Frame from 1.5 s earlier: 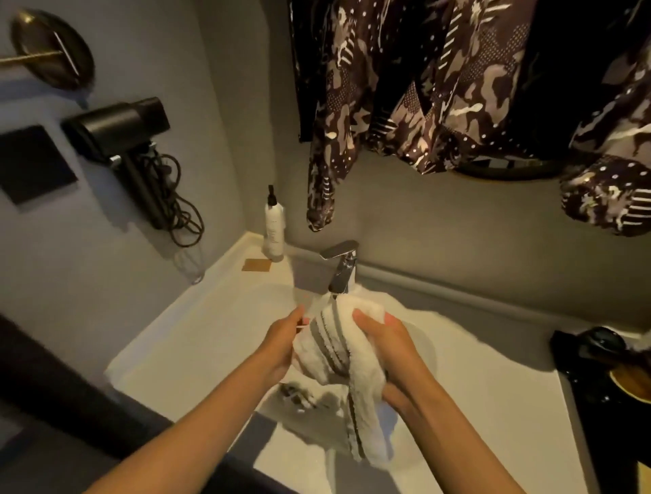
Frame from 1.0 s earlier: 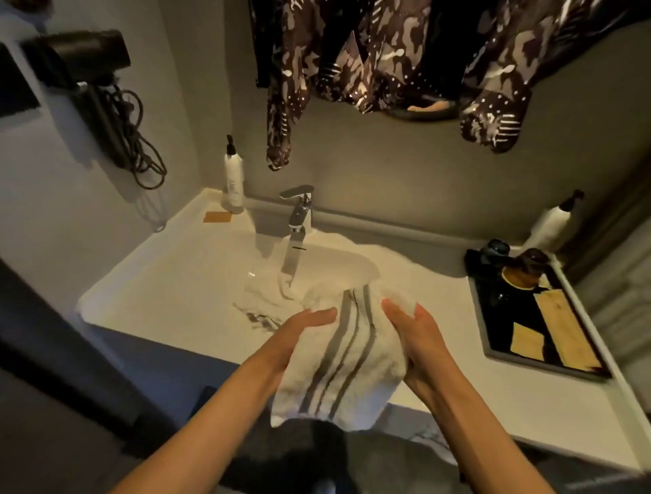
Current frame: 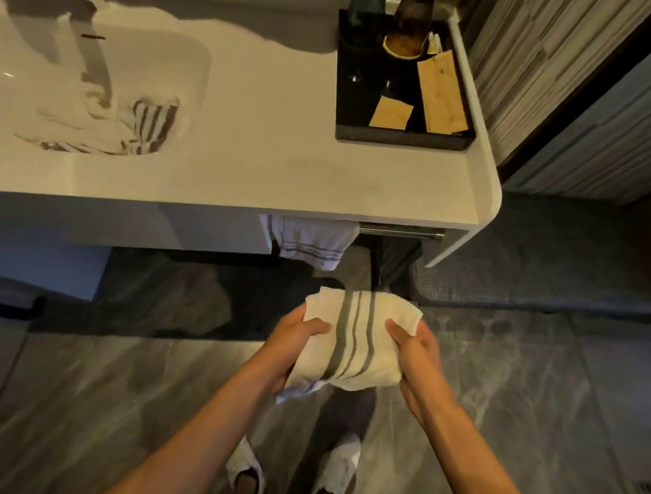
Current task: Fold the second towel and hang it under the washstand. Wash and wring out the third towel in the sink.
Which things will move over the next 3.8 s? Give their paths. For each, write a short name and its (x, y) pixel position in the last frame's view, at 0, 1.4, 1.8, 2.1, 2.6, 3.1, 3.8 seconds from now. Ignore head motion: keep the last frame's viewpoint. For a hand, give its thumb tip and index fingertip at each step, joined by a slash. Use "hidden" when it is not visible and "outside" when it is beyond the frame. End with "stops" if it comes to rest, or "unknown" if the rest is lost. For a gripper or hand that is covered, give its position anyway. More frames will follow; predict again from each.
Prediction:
white towel with gray stripes: (351, 341) (376, 243) (376, 242) (380, 243) (385, 242) (385, 242) hidden
white towel with gray stripes: (73, 130) (73, 130) (73, 130) (73, 130) (73, 130) (73, 130) (50, 116)
left hand: (333, 324)/(331, 306) (348, 247)/(338, 256) (332, 254)/(323, 261) (342, 258)/(341, 261) (298, 315)/(306, 267) outside outside
right hand: (387, 326)/(389, 312) (404, 267)/(408, 264) (410, 276)/(416, 278) (387, 264)/(389, 269) (364, 309)/(376, 260) (8, 186)/(41, 207) (34, 107)/(71, 96)

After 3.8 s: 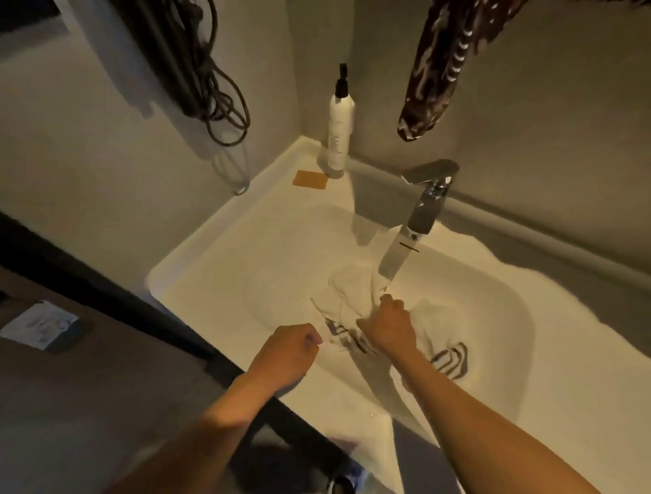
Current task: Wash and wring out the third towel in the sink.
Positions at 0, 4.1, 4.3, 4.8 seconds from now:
white towel with gray stripes: (351, 306) (357, 260) (356, 281) (340, 311)
left hand: (310, 340)/(323, 346) (375, 226)/(376, 229) (379, 251)/(375, 247) (372, 281)/(364, 271)
right hand: (359, 321)/(382, 306) (335, 259)/(342, 264) (330, 283)/(340, 281) (317, 312)/(324, 307)

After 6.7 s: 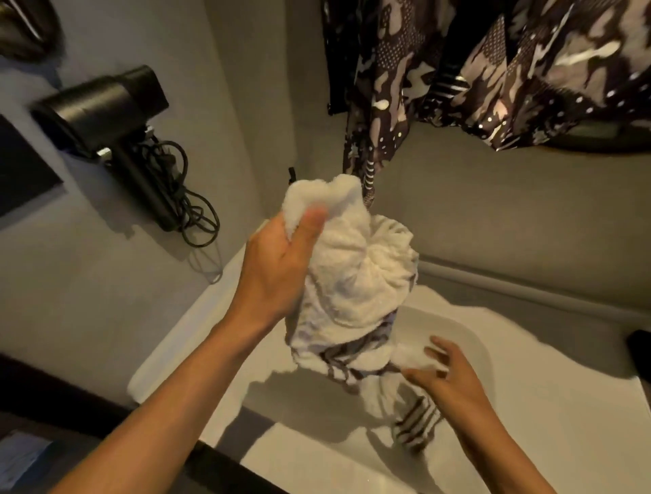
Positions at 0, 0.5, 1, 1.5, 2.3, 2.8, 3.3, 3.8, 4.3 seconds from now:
white towel with gray stripes: (348, 280) (319, 277) (328, 252) (294, 274) (290, 223) (402, 240) (396, 206) (322, 432) (361, 353)
left hand: (321, 204)/(328, 223) (301, 84)/(294, 130) (232, 146)/(241, 146) (250, 167)/(251, 159) unknown
right hand: (400, 368)/(418, 338) (350, 251)/(369, 264) (327, 63)/(404, 139) outside unknown

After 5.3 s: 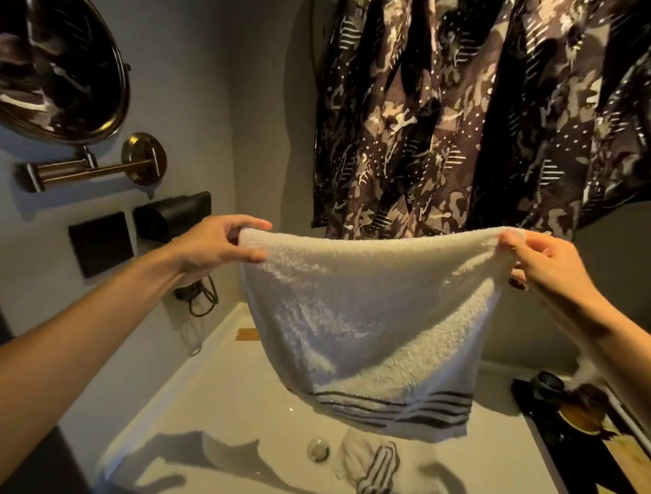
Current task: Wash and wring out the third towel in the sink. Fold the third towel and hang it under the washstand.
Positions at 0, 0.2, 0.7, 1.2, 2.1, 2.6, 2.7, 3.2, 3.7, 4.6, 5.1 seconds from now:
white towel with gray stripes: (374, 326) (377, 330) (361, 353) (338, 356) (352, 276) (349, 366) (357, 360) (339, 396) (399, 446) outside outside
left hand: (267, 260)/(275, 233) (271, 246)/(276, 240) (322, 281)/(321, 287) (338, 262)/(341, 264) (322, 171)/(321, 181) (321, 300)/(352, 310) (333, 325)/(342, 320) (327, 351)/(326, 346) (376, 393)/(375, 378) outside outside
right hand: (500, 230)/(486, 243) (513, 221)/(496, 232) (412, 269)/(421, 285) (410, 264)/(383, 259) (372, 248)/(359, 234) (363, 301)/(357, 293) (374, 294)/(367, 294) (370, 354)/(366, 347) (436, 405)/(432, 395) outside outside

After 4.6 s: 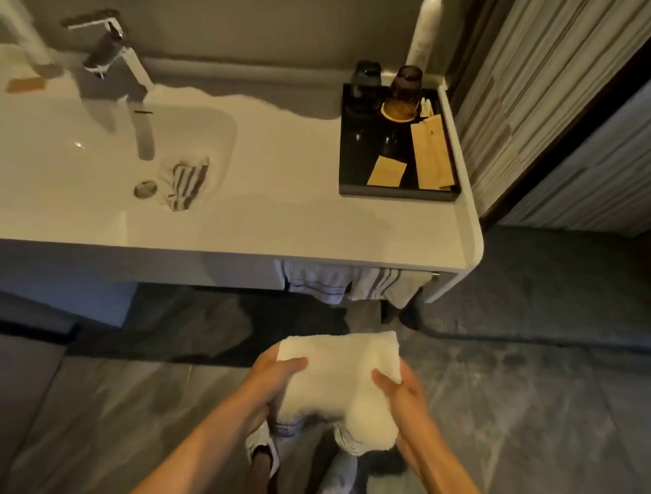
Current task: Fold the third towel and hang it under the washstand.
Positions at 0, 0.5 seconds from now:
white towel with gray stripes: (338, 389) (349, 288)
left hand: (308, 361)/(307, 345) (323, 280)/(325, 274)
right hand: (371, 371)/(380, 351) (375, 284)/(379, 269)

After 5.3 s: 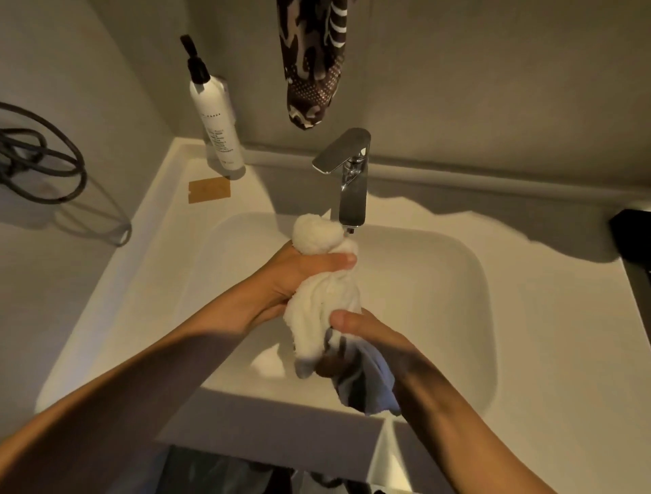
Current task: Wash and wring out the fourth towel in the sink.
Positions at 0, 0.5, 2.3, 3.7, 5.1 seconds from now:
white towel with gray stripes: hidden (329, 308) (306, 289) (315, 312) (359, 325)

